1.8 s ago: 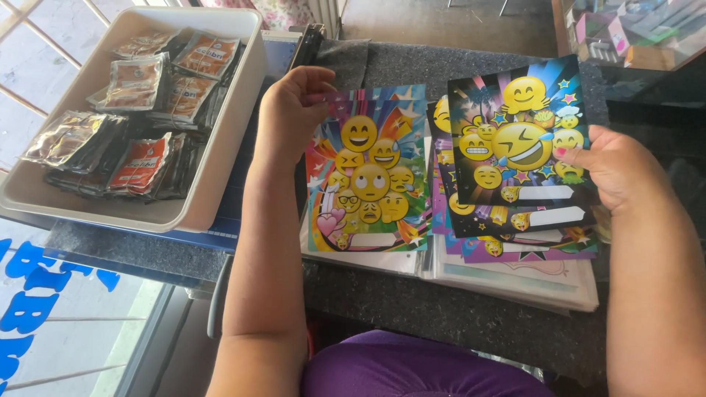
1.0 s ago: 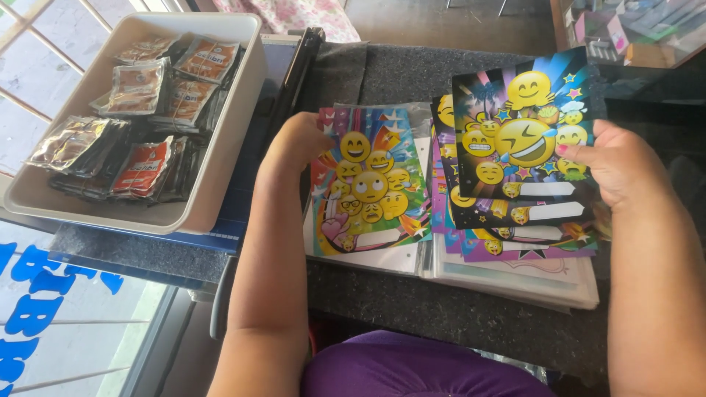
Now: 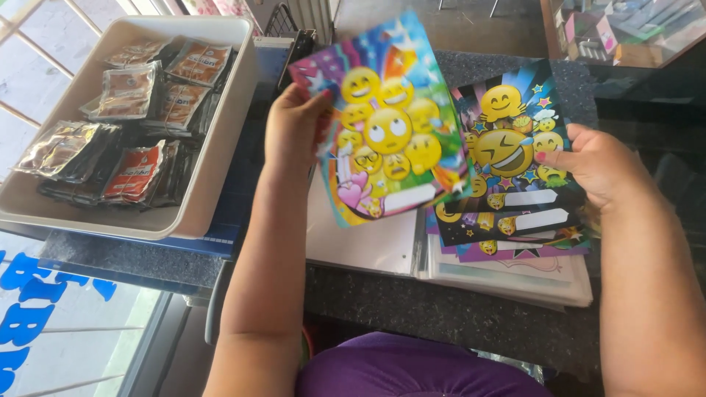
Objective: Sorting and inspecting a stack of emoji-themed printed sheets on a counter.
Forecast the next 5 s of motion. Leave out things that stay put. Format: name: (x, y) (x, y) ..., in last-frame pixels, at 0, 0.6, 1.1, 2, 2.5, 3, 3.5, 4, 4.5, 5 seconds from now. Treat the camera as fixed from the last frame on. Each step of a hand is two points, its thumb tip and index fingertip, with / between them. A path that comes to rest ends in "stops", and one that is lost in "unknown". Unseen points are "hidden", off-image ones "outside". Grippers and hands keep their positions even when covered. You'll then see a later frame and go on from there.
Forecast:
rainbow emoji sheet: (383, 119) (367, 168) (358, 167) (380, 120) (457, 150) (370, 102) (356, 153) (410, 153) (449, 165) (468, 144)
rainbow emoji sheet: (344, 204) (386, 177) (412, 160) (357, 146) stops
left hand: (332, 93)/(324, 95) (331, 127)/(321, 125) (318, 116)/(316, 118) (320, 86)/(321, 96) (380, 114)/(378, 122) (309, 91)/(300, 100) (308, 109)/(297, 115) (361, 111)/(350, 116) (390, 110)/(384, 117) (420, 140)/(425, 120)
right hand: (533, 155)/(531, 140) (536, 161)/(543, 147) (552, 144)/(566, 152) (557, 134)/(569, 139) (529, 142)/(528, 144) (570, 140)/(565, 138) (511, 159)/(549, 144) (527, 131)/(526, 140) (496, 162)/(496, 150) (518, 142)/(521, 136)

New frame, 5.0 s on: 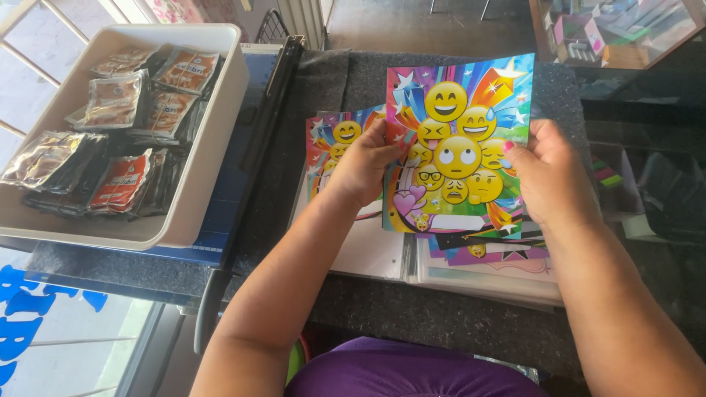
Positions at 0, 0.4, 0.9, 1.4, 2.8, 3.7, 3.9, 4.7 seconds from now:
rainbow emoji sheet: (456, 147) (454, 144) (502, 104) (497, 112) (567, 87) (629, 79) (649, 85) (569, 101)
rainbow emoji sheet: (336, 152) (336, 152) (336, 152) (336, 152) (352, 169) (376, 80) (427, 118) (482, 157)
left hand: (409, 143)/(414, 123) (404, 137)/(407, 119) (419, 145)/(419, 126) (422, 150)/(424, 126) (346, 153)/(320, 119) (346, 73)/(342, 66) (370, 67)/(367, 59) (426, 138)/(408, 145)
right hand: (505, 143)/(509, 137) (499, 148)/(506, 130) (538, 133)/(560, 120) (540, 140)/(561, 118) (605, 110)/(626, 67) (671, 104)/(671, 80) (687, 101)/(685, 74) (591, 130)/(589, 118)

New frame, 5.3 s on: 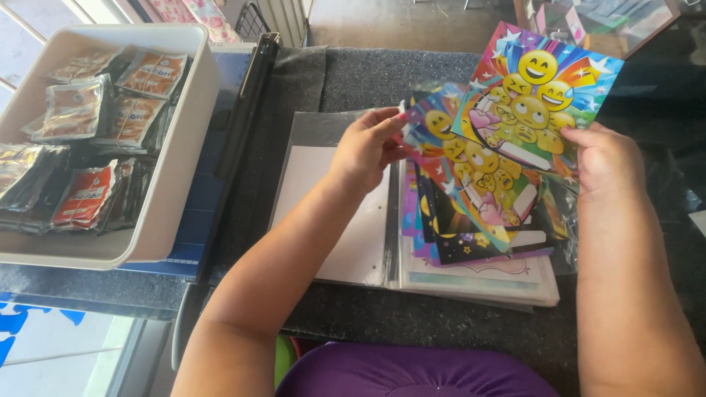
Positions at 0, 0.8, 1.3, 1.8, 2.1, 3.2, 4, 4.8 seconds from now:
rainbow emoji sheet: (535, 101) (540, 106) (509, 132) (470, 177) (467, 163) (531, 112) (449, 183) (419, 206)
rainbow emoji sheet: (474, 165) (388, 159) (310, 206) (314, 197) (314, 198) (314, 207) (314, 207) (315, 219)
stack of assorted emoji sheets: (480, 193) (384, 195) (309, 215) (316, 205) (316, 205) (307, 214) stops
left hand: (403, 116)/(403, 116) (344, 156)/(353, 137) (265, 200)/(268, 198) (261, 188)/(249, 175) (284, 200)/(255, 177) (439, 255)/(440, 219) (420, 273)/(413, 255) (320, 296)/(323, 247)
right hand: (565, 124)/(558, 124) (568, 122)/(563, 115) (565, 127)/(561, 110) (516, 154)/(518, 138) (524, 146)/(527, 144) (591, 107)/(597, 111) (506, 154)/(507, 132) (502, 162)/(514, 147)

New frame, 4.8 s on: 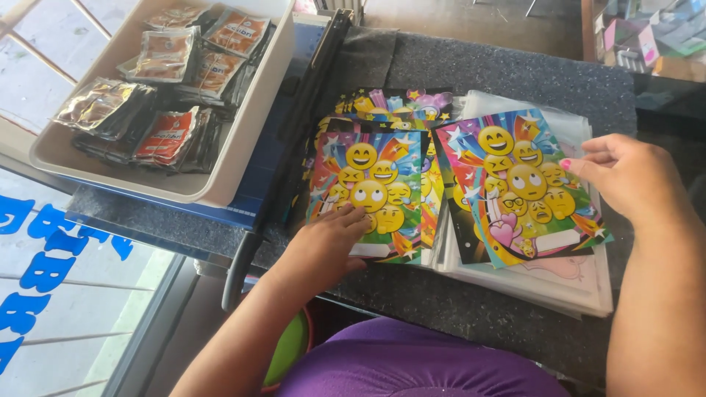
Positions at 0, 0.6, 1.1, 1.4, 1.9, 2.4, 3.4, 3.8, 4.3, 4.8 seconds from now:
rainbow emoji sheet: (367, 194) (364, 193) (354, 156) (358, 148) (345, 142) (347, 144) (354, 169) (394, 88) (399, 72) (394, 76)
left hand: (361, 269)/(371, 222) (359, 261)/(361, 247) (331, 204)/(330, 201) (323, 200)/(314, 199) (310, 198)/(321, 183) (319, 199)/(326, 181) (356, 214)/(359, 210) (374, 222)/(379, 210) (399, 276)/(385, 209) (400, 278)/(387, 213)
right hand: (569, 166)/(584, 153) (564, 158)/(576, 147) (541, 153)/(547, 151) (465, 210)/(469, 207) (435, 299)/(450, 280) (384, 266)/(383, 236) (410, 145)/(400, 169) (431, 114)/(452, 76) (433, 79)/(438, 70) (456, 81)/(458, 84)

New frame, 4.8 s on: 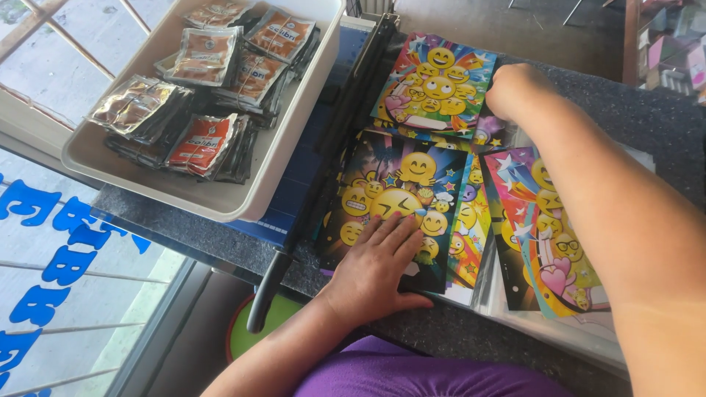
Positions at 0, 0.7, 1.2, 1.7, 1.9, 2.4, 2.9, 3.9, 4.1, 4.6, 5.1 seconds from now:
stack of assorted emoji sheets: (402, 206) (394, 213) (392, 214) (394, 218) (392, 221) (393, 233) (398, 220) (400, 217) (404, 218) (403, 208) (400, 208)
left hand: (430, 305)/(421, 236) (412, 302)/(416, 255) (403, 295)/(418, 268) (400, 283)/(409, 273) (403, 283)/(410, 275) (406, 298)/(412, 289) (382, 256)/(386, 243) (372, 237)/(375, 219) (368, 230)/(372, 210) (369, 222)/(374, 205) (379, 228)/(382, 216)
right hand: (501, 97)/(503, 100) (470, 119)/(475, 102) (465, 135)/(449, 135) (491, 119)/(475, 113) (486, 119)/(473, 108) (483, 130)/(468, 106) (500, 147)/(492, 153) (412, 292)/(423, 248) (402, 289)/(415, 242) (379, 267)/(396, 257) (383, 269)/(399, 260)

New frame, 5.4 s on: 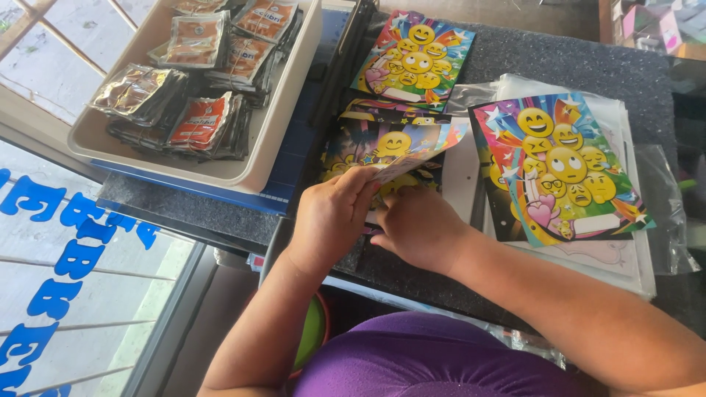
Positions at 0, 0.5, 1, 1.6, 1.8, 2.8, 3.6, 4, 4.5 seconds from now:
stack of assorted emoji sheets: (392, 163) (394, 159) (397, 156) (402, 194) (401, 193) (431, 227) (413, 121) (402, 122) (413, 163)
left hand: (373, 183)/(375, 174) (366, 172)/(368, 160) (359, 166)/(361, 156) (401, 262)/(404, 242) (387, 262)/(403, 233) (404, 374)/(419, 289) (376, 123)/(357, 98) (374, 159)/(366, 134) (379, 215)/(390, 195)
right hand: (373, 236)/(390, 220) (353, 221)/(361, 219) (375, 213)/(384, 221) (410, 270)/(409, 278) (417, 258)/(411, 264) (489, 216)/(478, 224) (474, 126)/(496, 106) (445, 138)/(454, 129) (451, 158)/(456, 157)

